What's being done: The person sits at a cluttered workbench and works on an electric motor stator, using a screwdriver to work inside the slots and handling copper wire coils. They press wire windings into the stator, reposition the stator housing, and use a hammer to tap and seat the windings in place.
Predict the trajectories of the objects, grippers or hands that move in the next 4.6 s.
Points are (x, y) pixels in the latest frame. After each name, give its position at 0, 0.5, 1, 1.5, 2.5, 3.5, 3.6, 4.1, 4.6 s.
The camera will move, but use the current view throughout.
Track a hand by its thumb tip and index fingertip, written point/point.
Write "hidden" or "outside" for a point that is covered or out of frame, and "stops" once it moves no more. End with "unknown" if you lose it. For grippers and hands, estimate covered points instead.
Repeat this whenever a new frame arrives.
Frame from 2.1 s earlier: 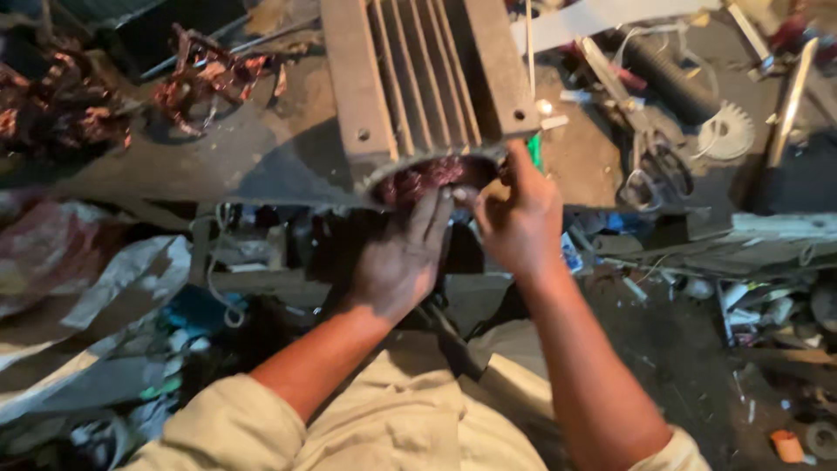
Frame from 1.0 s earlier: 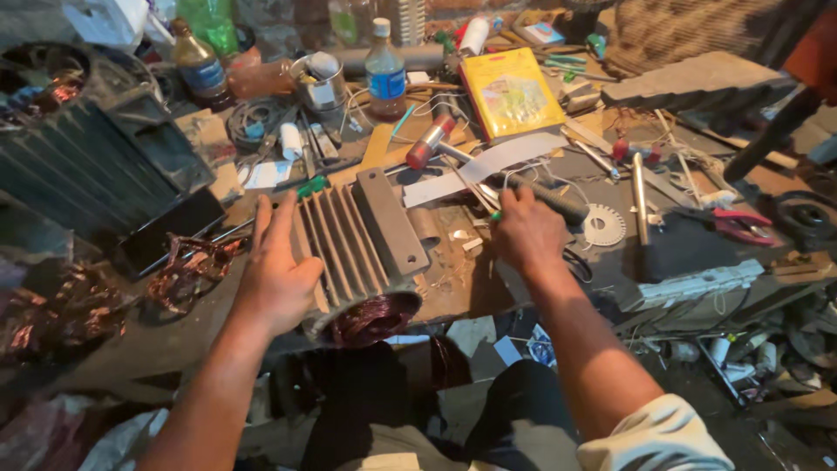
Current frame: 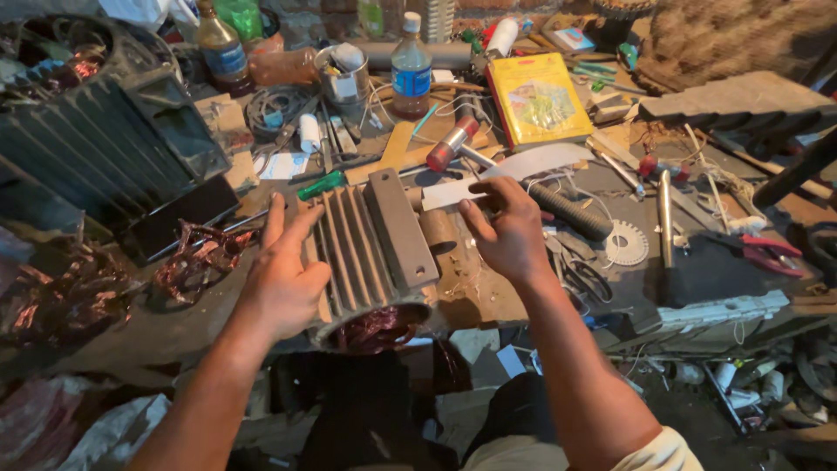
finned motor stator with copper windings: (364, 259) (397, 255) (402, 241) (401, 241) (408, 234) (406, 234) (404, 235) (398, 238) (394, 240)
red-tipped mallet with steel shaft and black grip: (666, 225) (664, 219) (686, 210) (574, 328) (491, 362) (488, 363) (475, 383) (439, 385) (437, 385)
left hand: (318, 263)/(316, 205) (363, 247)/(359, 192) (371, 235)/(369, 186) (369, 233)/(368, 184) (384, 217)/(368, 166) (375, 229)/(364, 180) (375, 224)/(365, 176) (370, 223)/(365, 179) (368, 227)/(365, 179)
right hand: (466, 206)/(474, 195) (620, 214)/(647, 209) (663, 237)/(688, 229) (621, 369)/(607, 339) (554, 408)/(490, 361) (527, 416)/(500, 383) (512, 421)/(500, 384) (454, 433)/(454, 388) (459, 440)/(456, 389)

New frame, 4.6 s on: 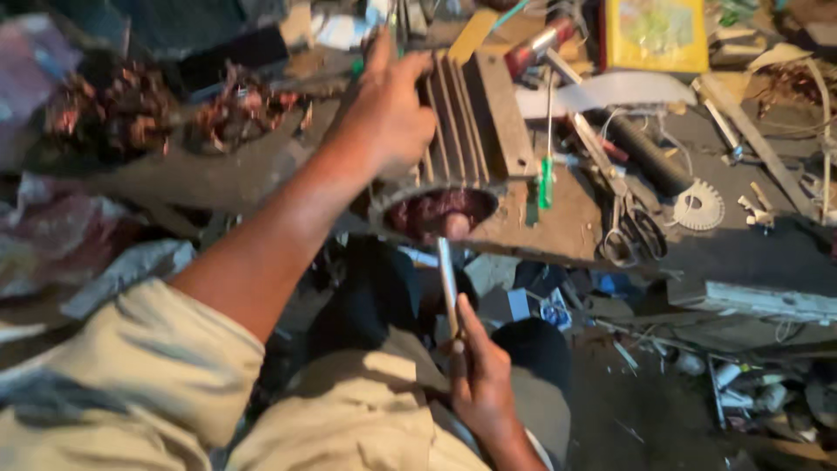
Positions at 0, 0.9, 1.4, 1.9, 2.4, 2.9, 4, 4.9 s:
red-tipped mallet with steel shaft and black grip: (451, 298) (509, 350) (516, 263) (498, 361) (541, 272) (514, 340) (531, 283) (509, 319)
right hand: (460, 352)/(471, 305) (572, 343)/(519, 316) (588, 299)/(546, 253) (580, 335)/(531, 290) (607, 308)/(565, 270) (603, 309)/(551, 268) (617, 297)/(555, 258) (586, 309)/(541, 264)

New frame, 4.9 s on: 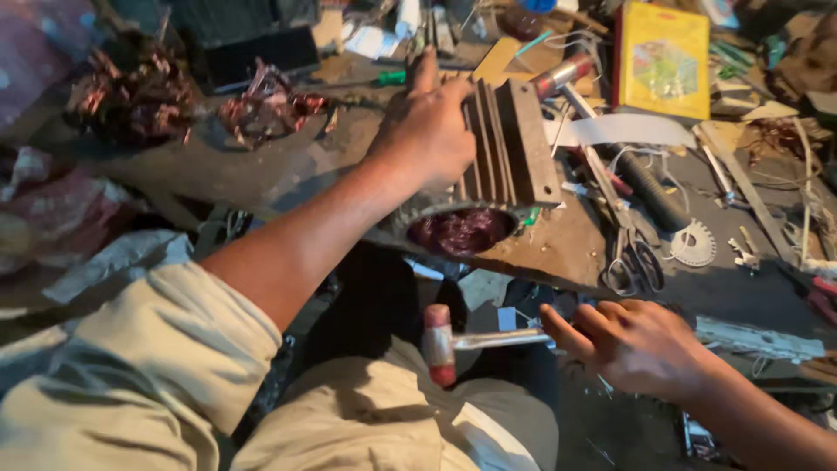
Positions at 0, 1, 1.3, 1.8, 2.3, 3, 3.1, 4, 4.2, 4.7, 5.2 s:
finned motor stator with copper windings: (480, 157) (479, 158) (478, 162) (480, 160) (475, 160) (480, 158) (479, 159) (470, 164) (455, 163) stops
red-tipped mallet with steel shaft and black grip: (517, 338) (535, 277) (530, 314) (680, 214) (674, 193) stops
small bundle of scrap copper wire: (272, 109) (272, 109) (272, 109) (272, 109) (272, 109) (272, 109) (272, 109) (272, 109) (272, 109) (263, 106) (211, 123)
left hand: (462, 134)/(471, 84) (458, 135)/(472, 85) (461, 135)/(472, 94) (466, 134)/(473, 88) (465, 131)/(470, 86) (453, 137)/(469, 94) (451, 138)/(468, 100) (448, 115)/(439, 56) (448, 102)/(417, 51) (291, 57)/(265, 34) (290, 119)/(279, 101)
right hand: (589, 334)/(552, 288) (571, 339)/(551, 287) (579, 360)/(564, 308) (691, 244)/(700, 241) (621, 203)/(620, 191) (481, 261)/(470, 249) (480, 264)/(467, 249) (495, 228)/(517, 205) (497, 105)/(531, 69) (486, 113)/(509, 102) (487, 116)/(509, 104)

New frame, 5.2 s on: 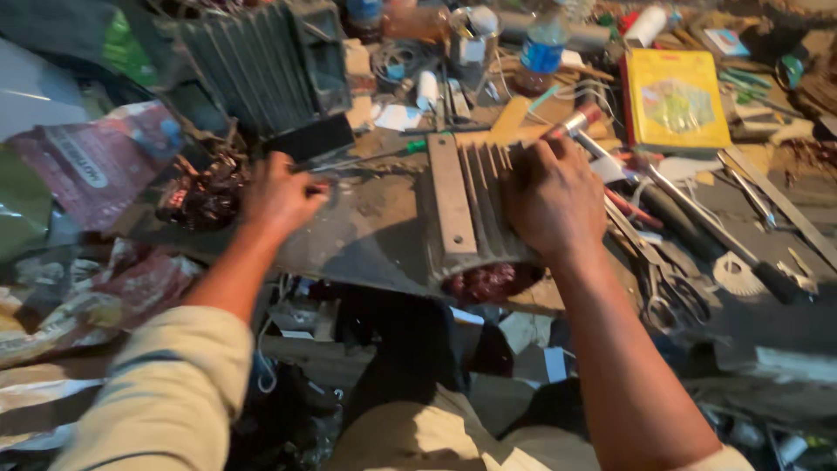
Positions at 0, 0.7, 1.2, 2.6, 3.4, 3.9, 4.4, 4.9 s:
thin copper wire strand: hidden hidden hidden (524, 336) (543, 331) (544, 360) (539, 376) (532, 374)
left hand: (332, 192)/(322, 177) (488, 159)/(463, 119) (449, 230)/(444, 202) (520, 339)/(516, 330) (521, 321)/(517, 320) (521, 328)/(523, 329) (522, 327)/(548, 328) (530, 334)/(541, 333)
right hand: (506, 173)/(525, 160) (519, 172)/(531, 158) (515, 172)/(526, 160) (533, 347)/(528, 342) (569, 348)/(565, 347) (567, 404)/(566, 381) (550, 412)/(547, 400) (525, 415)/(524, 417)

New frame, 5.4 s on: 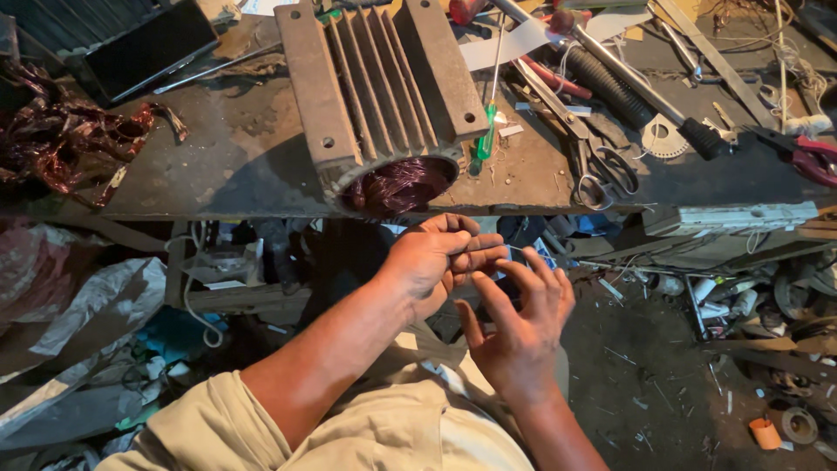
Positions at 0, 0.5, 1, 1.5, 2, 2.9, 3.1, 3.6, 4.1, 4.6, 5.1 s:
thin copper wire strand: (494, 249) (481, 255) (482, 253) (466, 265) (463, 251) hidden hidden hidden hidden hidden hidden
left hand: (464, 233)/(471, 228) (460, 234)/(468, 233) (452, 237)/(465, 232) (458, 233)/(460, 236) (434, 236)/(430, 224) (408, 198)/(387, 166) (411, 188)/(391, 178) (366, 222)/(355, 202) (360, 213)/(346, 188) (357, 217)/(344, 195) (364, 235)/(351, 208)
right hand: (465, 304)/(477, 277) (509, 263)/(499, 261) (511, 270)/(500, 263) (484, 286)/(478, 277) (496, 279)/(497, 271) (423, 186)/(456, 89) (424, 175)/(454, 80) (426, 181)/(454, 83) stops

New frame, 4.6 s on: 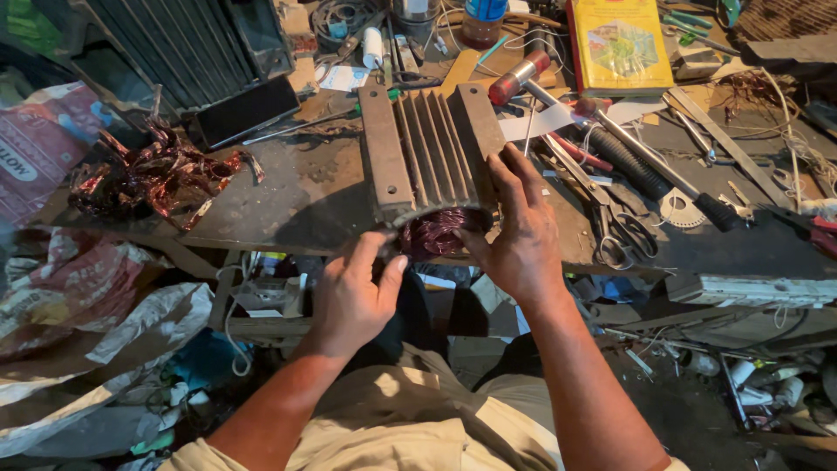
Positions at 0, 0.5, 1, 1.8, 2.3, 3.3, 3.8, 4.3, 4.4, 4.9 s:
left hand: (400, 259)/(392, 239) (405, 274)/(396, 250) (392, 251)/(397, 259) (391, 270)/(401, 248) (381, 255)/(396, 263) (391, 258)/(382, 248) (392, 266)/(384, 256) (392, 273)/(369, 247) (389, 274)/(378, 246) (383, 259)/(388, 257)

